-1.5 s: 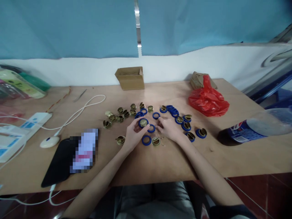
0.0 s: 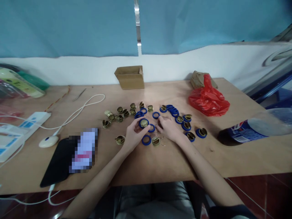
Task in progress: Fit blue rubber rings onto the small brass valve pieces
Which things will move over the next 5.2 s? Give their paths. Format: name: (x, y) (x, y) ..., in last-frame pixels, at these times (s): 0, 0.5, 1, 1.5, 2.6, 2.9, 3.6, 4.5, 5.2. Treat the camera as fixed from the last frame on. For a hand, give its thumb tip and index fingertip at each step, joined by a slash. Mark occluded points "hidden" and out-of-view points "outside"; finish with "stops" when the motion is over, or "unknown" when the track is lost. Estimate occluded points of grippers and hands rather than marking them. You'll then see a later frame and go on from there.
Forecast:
left hand: (150, 126)/(146, 118) (150, 126)/(146, 118) (151, 126)/(146, 118) (151, 126)/(146, 118) (151, 126)/(146, 118) (150, 126)/(145, 117) (146, 122)/(146, 121) (153, 133)/(148, 121) (151, 127)/(147, 121)
right hand: (157, 125)/(158, 123) (157, 128)/(159, 124) (157, 127)/(158, 123) (157, 127)/(158, 122) (157, 127)/(159, 123) (157, 127)/(159, 124) (155, 123)/(160, 125) (151, 123)/(153, 126) (155, 115)/(158, 121)

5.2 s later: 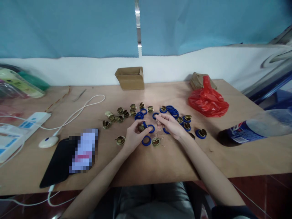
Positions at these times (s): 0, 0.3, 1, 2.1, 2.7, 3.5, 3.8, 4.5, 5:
brass valve with blue ring: (142, 127) (143, 128) (184, 152) (186, 147) stops
small brass valve: hidden hidden (133, 133) (133, 131) (146, 122) (149, 128) (150, 129) (149, 129) (146, 128)
left hand: (151, 127)/(147, 122) (151, 128)/(148, 123) (185, 156)/(180, 147) (134, 132)/(133, 131) (150, 125)/(147, 116) (153, 132)/(149, 121) (153, 133)/(150, 122) (152, 133)/(149, 125) (149, 131)/(146, 124)
right hand: (155, 115)/(158, 122) (162, 109)/(164, 117) (187, 97)/(186, 108) (159, 115)/(161, 119) (157, 118)/(159, 124) (151, 124)/(155, 128) (149, 126)/(155, 128) (150, 131)/(154, 128) (147, 133)/(153, 131)

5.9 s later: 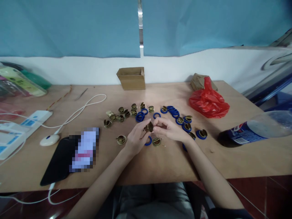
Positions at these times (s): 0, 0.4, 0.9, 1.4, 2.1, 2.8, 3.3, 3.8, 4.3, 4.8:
left hand: (149, 130)/(150, 121) (149, 131)/(151, 122) (150, 131)/(153, 123) (150, 131)/(153, 124) (152, 133)/(154, 125) (148, 130)/(149, 123) (146, 130)/(148, 124) (147, 132)/(150, 128) (147, 132)/(149, 128) (147, 132)/(147, 127)
right hand: (152, 129)/(156, 129) (152, 131)/(157, 131) (155, 129)/(157, 129) (155, 130)/(159, 130) (152, 133)/(157, 131) (149, 130)/(148, 130) (152, 131)/(145, 129) stops

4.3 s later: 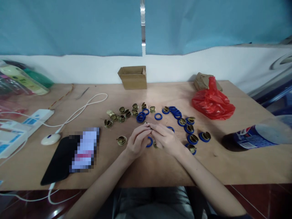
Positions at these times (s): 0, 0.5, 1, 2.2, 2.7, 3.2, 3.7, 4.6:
small brass valve: (149, 128) (151, 128) (154, 130) (142, 123) (144, 122) (145, 124) (150, 124) (151, 124)
blue rubber ring: hidden hidden hidden (152, 129) (154, 118) (152, 121) (150, 124) (151, 124)
left hand: (148, 134)/(150, 130) (149, 134)/(148, 130) (150, 134)/(150, 129) (139, 119)/(140, 116) (145, 121)/(142, 118) (152, 127)/(150, 124) (153, 131)/(150, 120) (148, 124)/(148, 118)
right hand: (154, 134)/(146, 134) (152, 134)/(147, 132) (150, 133)/(149, 129) (153, 133)/(151, 129) (155, 122)/(155, 116) (153, 127)/(153, 117) (151, 129)/(148, 122) (156, 122)/(152, 122)

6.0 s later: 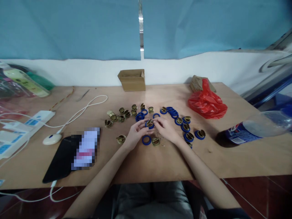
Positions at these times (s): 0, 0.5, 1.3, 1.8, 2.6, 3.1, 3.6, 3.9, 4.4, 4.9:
small brass valve: (150, 123) (149, 123) (150, 123) (152, 124) (168, 121) (170, 121) hidden hidden hidden hidden
blue rubber ring: (150, 124) (149, 123) (150, 123) (151, 124) (167, 121) (169, 121) hidden hidden hidden hidden
brass valve with blue ring: (163, 110) (163, 110) (163, 110) (163, 110) (163, 110) (163, 110) (163, 110) (163, 110) (163, 112) (156, 115)
blue rubber ring: (156, 116) (156, 116) (156, 116) (156, 116) (156, 116) (156, 116) (156, 116) (156, 116) (156, 116) (150, 118)
left hand: (150, 127)/(149, 119) (150, 126)/(148, 118) (148, 123)/(148, 119) (149, 124)/(148, 120) (150, 129)/(153, 129) (149, 129)/(153, 130) (145, 127)/(149, 126) (143, 125)/(141, 115) (143, 125)/(142, 117) (146, 126)/(146, 117)
right hand: (154, 121)/(151, 124) (153, 123)/(148, 121) (157, 121)/(153, 118) (150, 126)/(148, 124) (170, 119)/(169, 119) (172, 119)/(169, 119) (165, 117)/(164, 115) (161, 117)/(160, 111) (159, 116)/(160, 111) (157, 116)/(157, 115)

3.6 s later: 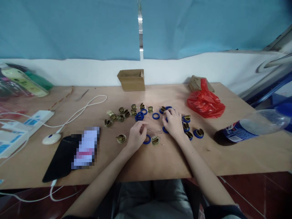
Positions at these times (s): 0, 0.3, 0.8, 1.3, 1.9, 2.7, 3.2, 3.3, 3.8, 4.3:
brass valve with blue ring: (162, 109) (163, 110) (162, 111) (156, 114) (147, 121) (147, 122) (168, 109) (178, 108) (198, 121) (195, 123)
blue rubber ring: (156, 116) (156, 116) (156, 116) (151, 118) hidden hidden (150, 121) stops
left hand: (145, 126)/(149, 125) (143, 124)/(141, 115) (143, 125)/(142, 116) (146, 125)/(146, 117) (144, 121)/(144, 117) (149, 124)/(147, 119) (148, 124)/(149, 122) (148, 124)/(149, 123) (141, 124)/(141, 119) (146, 131)/(148, 128)
right hand: (165, 117)/(164, 114) (161, 117)/(160, 111) (159, 116)/(160, 110) (157, 116)/(157, 114) (154, 120)/(153, 120) (150, 124)/(147, 121) (173, 108)/(171, 110) (183, 106)/(181, 109) (200, 117)/(200, 118) (196, 119)/(198, 117)

